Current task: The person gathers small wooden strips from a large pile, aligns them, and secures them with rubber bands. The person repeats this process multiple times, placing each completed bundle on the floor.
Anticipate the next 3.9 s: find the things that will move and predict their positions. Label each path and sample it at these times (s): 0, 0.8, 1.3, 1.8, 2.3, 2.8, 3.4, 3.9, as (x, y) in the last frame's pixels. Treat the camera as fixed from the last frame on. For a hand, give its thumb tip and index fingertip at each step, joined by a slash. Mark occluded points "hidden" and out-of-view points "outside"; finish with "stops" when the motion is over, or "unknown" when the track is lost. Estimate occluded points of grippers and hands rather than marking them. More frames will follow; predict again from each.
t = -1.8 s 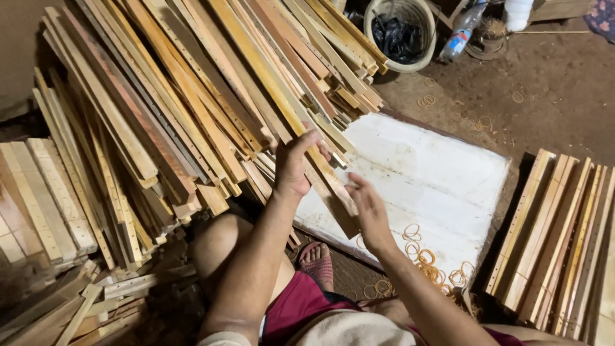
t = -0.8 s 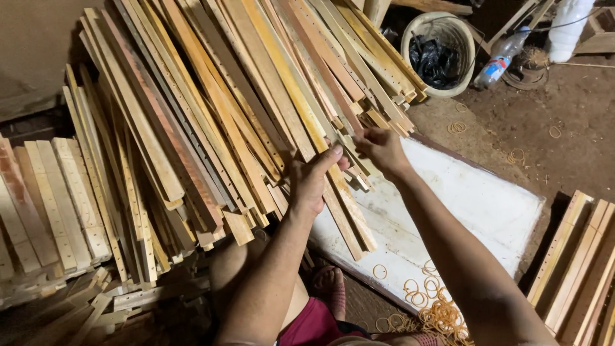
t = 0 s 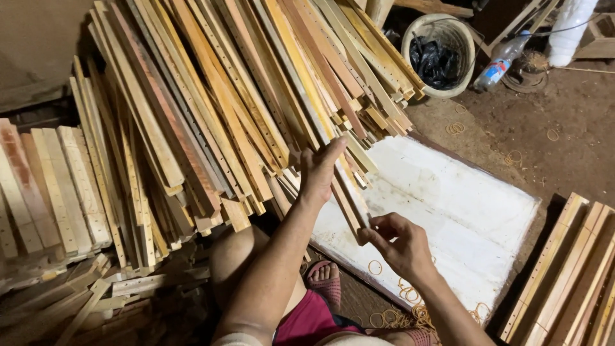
bundle of wooden strips: (309, 117) (306, 115) (323, 113) (404, 138) (356, 127) (347, 121) (463, 174) (474, 260)
pale wooden strip with holes: hidden (346, 55) (367, 77) (416, 129) (410, 91) (373, 112) hidden hidden
left hand: (351, 139)/(342, 146) (336, 146)/(338, 155) (357, 151)/(356, 154) (422, 184)/(409, 193) (382, 156)/(375, 168) (372, 144)/(362, 153) (488, 234)/(471, 223) (550, 258)/(540, 247)
right hand: (357, 235)/(365, 228) (367, 99)/(378, 102) (390, 179)/(384, 186) (429, 272)/(418, 262) (436, 193)/(427, 194) (390, 222)/(392, 217) (406, 314)/(423, 289) (535, 285)/(489, 254)

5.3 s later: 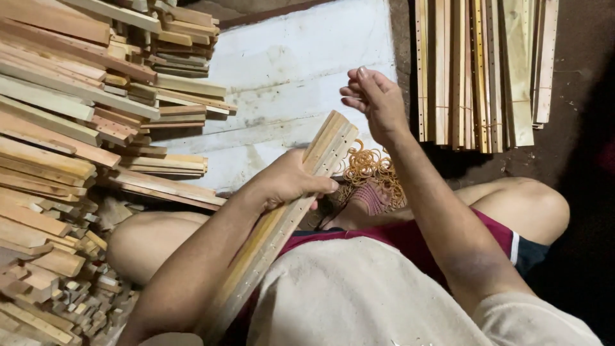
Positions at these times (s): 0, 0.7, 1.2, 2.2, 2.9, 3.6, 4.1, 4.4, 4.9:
bundle of wooden strips: (274, 231) (257, 221) (255, 206) (258, 202) (300, 159) (231, 214) (268, 226) (253, 223) (258, 213)
orange rubber band: hidden (340, 148) (334, 108) (285, 127) hidden hidden hidden hidden hidden
left hand: (336, 188)/(326, 178) (308, 175)/(296, 163) (305, 159)/(294, 136) (321, 137)/(313, 125) (319, 178)/(311, 166) (309, 191)/(266, 129) (314, 178)/(301, 152) (287, 159)/(280, 145) (300, 154)/(288, 141)
right hand: (362, 70)/(353, 75) (350, 144)/(348, 140) (334, 105)/(336, 103) (297, 139)/(290, 141) (330, 30)/(329, 42) (284, 135)/(293, 142) (293, 135)/(290, 124) (335, 92)/(335, 78) (339, 124)/(344, 126)

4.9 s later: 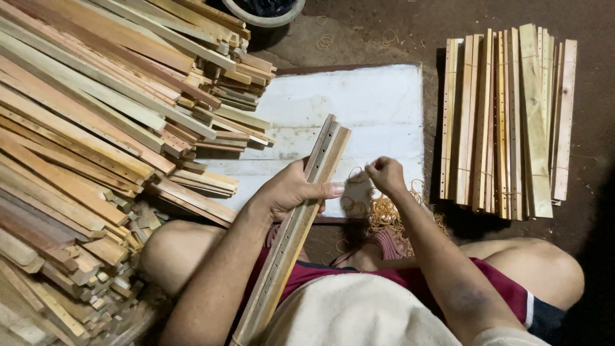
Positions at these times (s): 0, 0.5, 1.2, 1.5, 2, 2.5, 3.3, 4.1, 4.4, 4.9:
bundle of wooden strips: (292, 233) (288, 223) (298, 232) (298, 235) (310, 249) (308, 161) (437, 72) (451, 105) (451, 109) (428, 110)
orange rubber band: (366, 173) (343, 163) (327, 187) (329, 177) (350, 188) (341, 61) (440, 43) (448, 63) hidden hidden
left hand: (340, 185)/(328, 173) (340, 174)/(330, 166) (341, 184)/(327, 172) (351, 192)/(336, 168) (331, 234)/(327, 221) (353, 120)/(337, 117) (431, 141)/(418, 140) (447, 140)/(430, 157) (426, 133)/(408, 144) (271, 89)/(302, 91)
right hand: (365, 168)/(369, 170) (336, 157)/(335, 142) (331, 210)/(332, 220) (367, 151)/(372, 160) (392, 95)/(349, 104) (370, 131)/(356, 120) (407, 157)/(427, 149) (432, 142)/(438, 146) (427, 127)/(435, 127) (321, 119)/(331, 107)

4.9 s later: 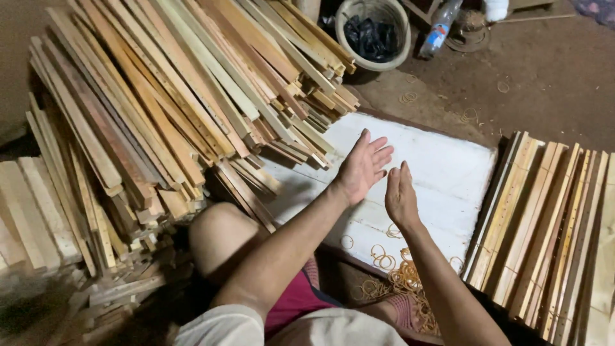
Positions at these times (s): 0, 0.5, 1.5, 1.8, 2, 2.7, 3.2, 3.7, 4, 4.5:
pink and yellow drilled wooden strips: hidden hidden (242, 31) (245, 52) (244, 74) (238, 87) (244, 90) (265, 107) (265, 106) (248, 121)
left hand: (364, 128)/(384, 138) (320, 134)/(322, 140) (286, 122)/(289, 124) (279, 108)/(284, 115) (271, 93)/(274, 106) (250, 104)/(266, 116) (258, 101)/(269, 114) (281, 125)/(290, 141) (278, 121)/(283, 131) (265, 110)/(269, 138)
right hand: (393, 170)/(403, 161) (338, 128)/(340, 132) (279, 85)/(284, 82) (296, 119)/(304, 113) (285, 155)/(291, 156) (284, 83)/(292, 90) (293, 137)/(294, 137) (290, 182)/(295, 177) (294, 215)/(294, 199) (300, 165)/(306, 173)

